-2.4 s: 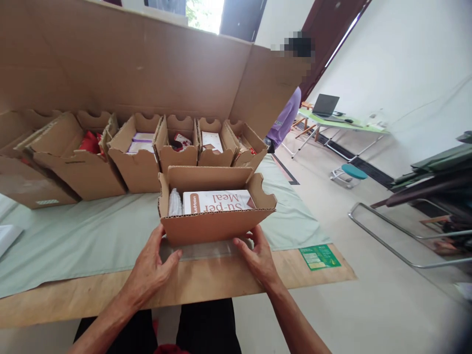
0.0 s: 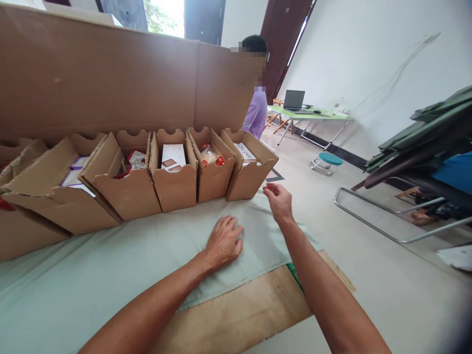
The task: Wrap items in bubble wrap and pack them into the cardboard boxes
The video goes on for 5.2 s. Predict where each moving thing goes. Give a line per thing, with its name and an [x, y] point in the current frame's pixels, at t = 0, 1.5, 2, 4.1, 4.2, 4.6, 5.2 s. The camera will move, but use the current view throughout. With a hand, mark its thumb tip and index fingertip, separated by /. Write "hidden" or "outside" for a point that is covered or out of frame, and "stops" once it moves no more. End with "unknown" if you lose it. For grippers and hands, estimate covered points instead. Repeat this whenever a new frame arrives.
cardboard box with red snack packet: [212, 165] [233, 265] [238, 202] [241, 194] stops
bubble wrap sheet: hidden hidden hidden hidden hidden [103, 306] [156, 291]
left hand: [239, 241]/[242, 231] [173, 302]/[175, 271] [203, 237]/[196, 200] unknown
right hand: [259, 186]/[260, 181] [270, 307]/[272, 288] [264, 223]/[268, 210] [165, 286]/[166, 277] [138, 305]/[137, 296] [89, 330]/[100, 323] [156, 341]/[168, 334]

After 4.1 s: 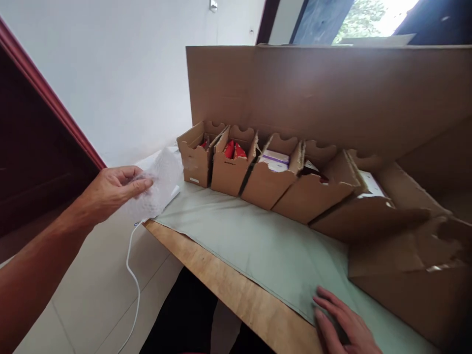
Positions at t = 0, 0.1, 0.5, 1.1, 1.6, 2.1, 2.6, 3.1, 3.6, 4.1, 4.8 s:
bubble wrap sheet: [153, 187] [168, 214] [298, 284] [346, 320] [304, 309] [294, 308] [321, 332] [295, 316] [302, 324] [271, 298] [259, 294]
left hand: [154, 180]/[150, 186] [180, 200]/[174, 204] [268, 306]/[268, 309] [296, 270]/[281, 270] [277, 288]/[278, 273] [239, 325]/[272, 314] [263, 284]/[254, 285] [256, 266]/[251, 250] [260, 269]/[253, 267] [268, 232]/[271, 223] [259, 277]/[264, 266]
right hand: [318, 310]/[311, 300] [307, 305]/[297, 294] [308, 298]/[289, 292] outside outside outside outside outside/[372, 349] outside outside outside

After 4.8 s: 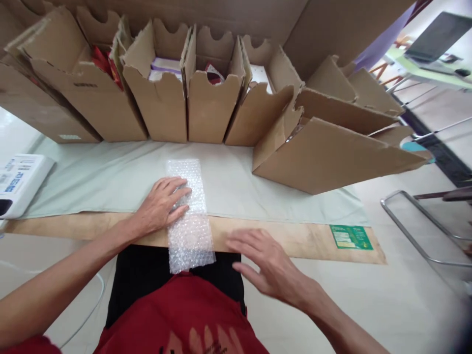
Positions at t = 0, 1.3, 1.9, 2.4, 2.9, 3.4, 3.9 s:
cardboard box with red snack packet: [332, 146] [332, 146] [332, 146] [332, 146] [332, 146] [332, 146] [332, 157]
bubble wrap sheet: [189, 216] hidden [183, 189] [180, 193] [189, 201] [297, 208] outside
right hand: [234, 268]/[223, 253] [227, 226]/[221, 231] [200, 213]/[188, 209] [192, 212]/[185, 203] [201, 204]/[194, 198] [293, 210]/[286, 210] outside

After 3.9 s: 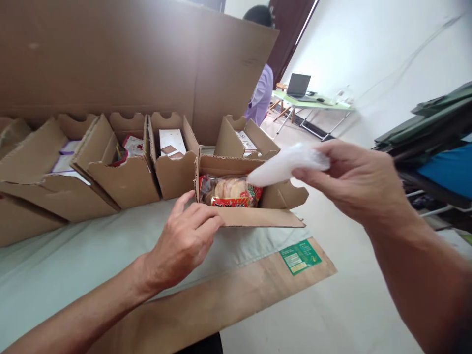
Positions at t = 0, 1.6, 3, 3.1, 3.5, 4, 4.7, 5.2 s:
cardboard box with red snack packet: [243, 193] [245, 196] [263, 273] [264, 265] [225, 219] [197, 181] [162, 157] [162, 157]
left hand: [211, 222]/[224, 223] [220, 223]/[208, 189] [191, 243]/[190, 215] [189, 241]/[189, 217] [186, 245]/[192, 230] [186, 248]/[194, 234] [186, 249]/[195, 235] [181, 242]/[187, 231]
right hand: [292, 167]/[297, 164] [271, 219]/[273, 210] [272, 288]/[291, 256] [269, 278]/[303, 249] [234, 235]/[290, 221] [208, 192]/[247, 178] [202, 199]/[202, 180] [187, 174]/[183, 153]

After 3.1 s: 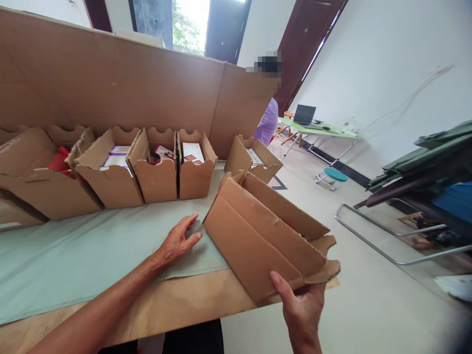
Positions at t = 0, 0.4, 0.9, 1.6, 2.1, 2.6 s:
cardboard box with red snack packet: [265, 238] [238, 195] [218, 174] [208, 152] stops
cardboard box with white and brown carton: [195, 164] [195, 164] [195, 164] [195, 164] [195, 164] [221, 214]
left hand: [201, 233]/[201, 215] [198, 238]/[203, 227] [198, 241]/[205, 230] [197, 242]/[205, 231] [194, 234]/[199, 225] [152, 201]/[160, 197]
right hand: [270, 265]/[301, 246] [241, 227]/[288, 218] [220, 194]/[254, 185] [213, 201]/[215, 185] [205, 177]/[203, 160] [263, 245]/[256, 234]

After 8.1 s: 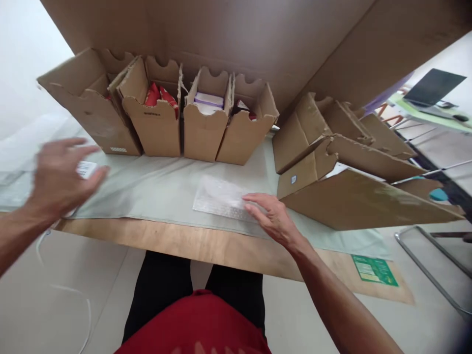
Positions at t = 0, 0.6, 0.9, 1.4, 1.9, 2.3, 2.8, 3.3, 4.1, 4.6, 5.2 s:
bubble wrap sheet: [223, 198] [226, 204] [229, 212] [218, 230] [220, 210] [218, 213] [223, 209] [225, 214] [231, 211] [227, 211] [238, 227]
left hand: [125, 170]/[120, 156] [211, 195]/[208, 189] [216, 200]/[209, 194] [205, 209]/[197, 214] [205, 191]/[207, 187] [219, 213]/[218, 192] [211, 219]/[212, 200] [205, 258]/[210, 222] [204, 204]/[199, 207] [202, 205]/[199, 202] [229, 205]/[238, 189]
right hand: [246, 205]/[241, 203] [257, 207]/[256, 199] [265, 208]/[267, 206] [263, 242]/[259, 216] [247, 184]/[245, 175] [224, 211]/[222, 191] [237, 220]/[231, 204] [259, 245]/[248, 240] [262, 214]/[262, 200] [256, 211]/[253, 205] [251, 259]/[247, 233]

